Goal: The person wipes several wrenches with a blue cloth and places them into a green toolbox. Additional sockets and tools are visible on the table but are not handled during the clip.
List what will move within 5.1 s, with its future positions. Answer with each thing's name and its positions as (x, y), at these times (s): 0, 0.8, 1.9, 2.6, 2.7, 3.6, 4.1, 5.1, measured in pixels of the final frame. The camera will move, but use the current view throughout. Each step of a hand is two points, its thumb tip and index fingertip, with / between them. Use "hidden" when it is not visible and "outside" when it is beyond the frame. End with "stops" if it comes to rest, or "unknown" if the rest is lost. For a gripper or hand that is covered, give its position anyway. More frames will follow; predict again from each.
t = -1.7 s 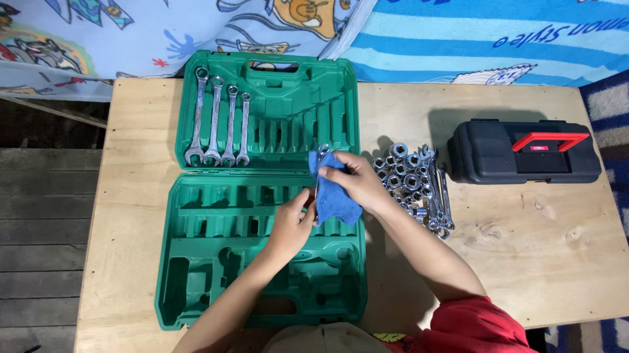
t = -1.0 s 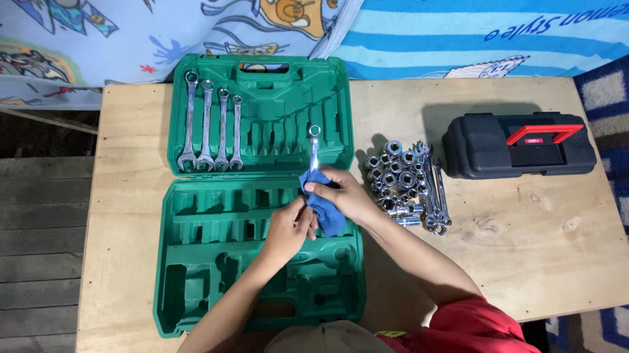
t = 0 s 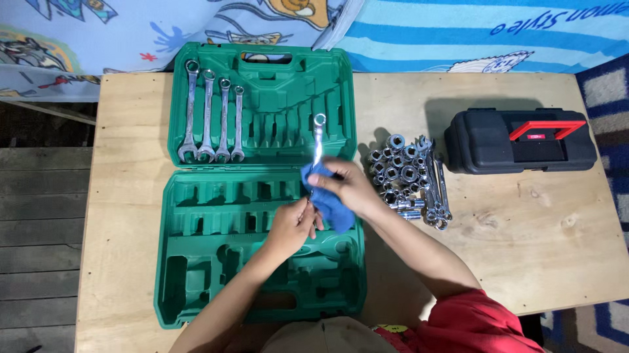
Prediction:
blue cloth: (327, 199) (334, 187) (344, 168) (324, 196) (326, 193) (334, 179) (326, 200) (326, 163)
small silver combination wrench: (317, 159) (325, 168) (335, 159) (307, 164) (312, 160) (328, 171) (313, 162) (325, 187)
left hand: (315, 204)/(320, 211) (322, 211)/(326, 224) (313, 199)/(340, 207) (313, 202)/(317, 203) (315, 202)/(317, 202) (326, 213)/(330, 210) (311, 205)/(313, 194) (321, 214)/(319, 205)
right hand: (311, 180)/(311, 179) (321, 164)/(319, 164) (340, 135)/(334, 138) (307, 186)/(308, 184) (313, 179)/(311, 175) (322, 148)/(320, 151) (311, 179)/(310, 180) (336, 167)/(335, 158)

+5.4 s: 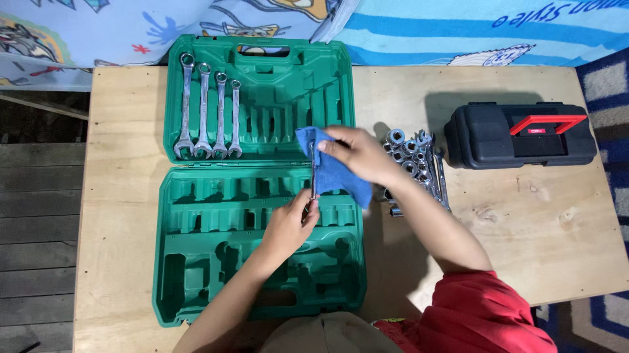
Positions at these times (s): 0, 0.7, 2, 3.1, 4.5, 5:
blue cloth: (333, 170) (330, 172) (328, 190) (340, 169) (328, 179) (334, 181)
small silver combination wrench: (313, 178) (324, 176) (314, 161) (310, 176) (316, 186) (317, 186)
left hand: (318, 207)/(315, 195) (323, 211)/(324, 203) (313, 209)/(318, 202) (315, 199)/(315, 198) (318, 207)/(319, 204) (320, 209)/(320, 207)
right hand: (317, 147)/(317, 145) (326, 138)/(319, 145) (314, 171)/(309, 163) (344, 133)/(332, 138) (317, 160)/(319, 161) (319, 171)/(324, 165)

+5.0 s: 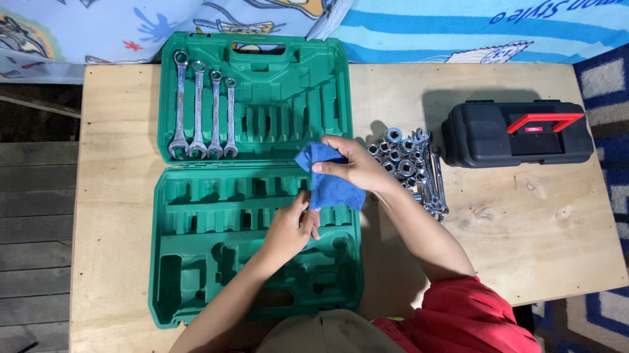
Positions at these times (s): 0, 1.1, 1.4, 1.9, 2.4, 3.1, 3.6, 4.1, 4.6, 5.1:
blue cloth: (330, 179) (324, 178) (323, 174) (321, 175) (321, 174) (312, 177) (312, 179) (310, 184) (317, 181) (325, 182)
right hand: (315, 169)/(320, 163) (320, 158)/(321, 159) (321, 148)/(316, 156) (323, 147)/(319, 158) (320, 146)/(317, 156) (312, 156)/(308, 161) (310, 161)/(306, 166) (309, 166)/(305, 169) (318, 160)/(312, 164) (322, 168)/(323, 163)

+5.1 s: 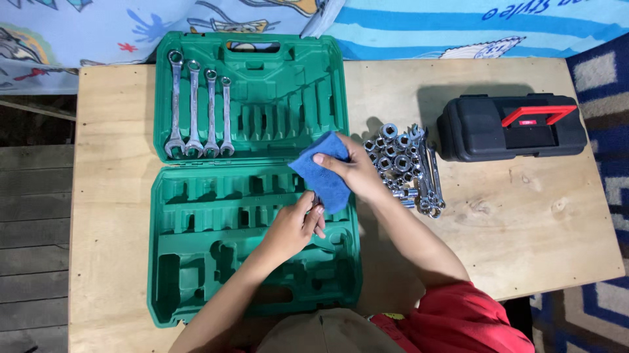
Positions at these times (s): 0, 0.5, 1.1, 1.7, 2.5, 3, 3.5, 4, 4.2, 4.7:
blue cloth: (321, 174) (337, 164) (346, 184) (330, 185) (314, 217) (301, 209) (298, 167) (301, 201) stops
small silver combination wrench: (318, 178) (312, 180) (295, 186) (298, 182) (287, 185) stops
left hand: (323, 208)/(320, 207) (307, 203)/(308, 194) (275, 184)/(276, 180) (276, 181)/(279, 174) (301, 224)/(297, 209) (261, 234)/(259, 221) (254, 208)/(251, 204) (266, 217)/(259, 212) (265, 211)/(249, 196) (301, 236)/(299, 213)
right hand: (319, 160)/(320, 155) (334, 144)/(330, 148) (333, 165)/(332, 162) (337, 167)/(329, 168) (339, 200)/(344, 193) (342, 198)/(343, 190) (348, 194)/(347, 186) (336, 201)/(340, 191) (331, 198)/(334, 177) (323, 204)/(331, 188)

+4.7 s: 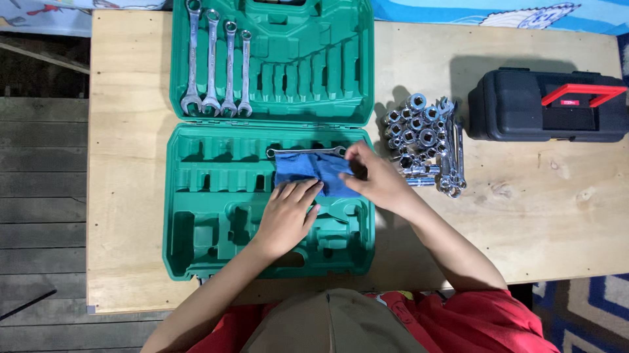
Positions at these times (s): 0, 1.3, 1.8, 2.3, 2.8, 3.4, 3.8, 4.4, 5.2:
blue cloth: (316, 174) (311, 185) (423, 213) (514, 205) (504, 181) (498, 171) stops
left hand: (318, 208)/(318, 185) (302, 188)/(297, 159) (424, 209)/(418, 191) (505, 225)/(529, 205) (501, 214)/(508, 191) (501, 214)/(512, 193) (444, 211)/(450, 184) (277, 168)/(278, 147) (280, 147)/(269, 133)
right hand: (344, 179)/(353, 163) (322, 193)/(325, 175) (444, 224)/(445, 213) (536, 213)/(540, 202) (529, 186)/(533, 174) (538, 184)/(559, 163) (468, 188)/(470, 171) (331, 163)/(324, 150) (317, 159)/(309, 151)

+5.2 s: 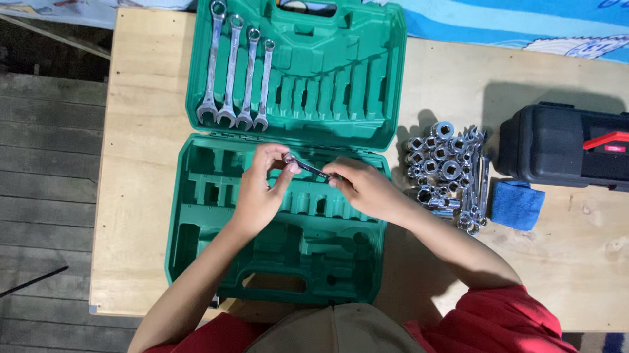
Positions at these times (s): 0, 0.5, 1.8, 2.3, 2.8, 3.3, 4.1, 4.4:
small silver combination wrench: (311, 169) (338, 154) (288, 80) (289, 87) (287, 84) (288, 73) (297, 81) (297, 81)
left hand: (295, 168)/(285, 153) (329, 198)/(328, 180) (298, 133)/(290, 103) (295, 136)/(283, 101) (286, 134)/(276, 98) (294, 133)/(290, 95) (445, 208)/(457, 185) (475, 202)/(491, 179)
right hand: (333, 182)/(325, 173) (350, 144)/(351, 109) (290, 50)/(286, 42) (291, 63)/(292, 58) (288, 59)/(292, 50) (314, 63)/(309, 51) (514, 201)/(517, 184) (490, 203)/(506, 177)

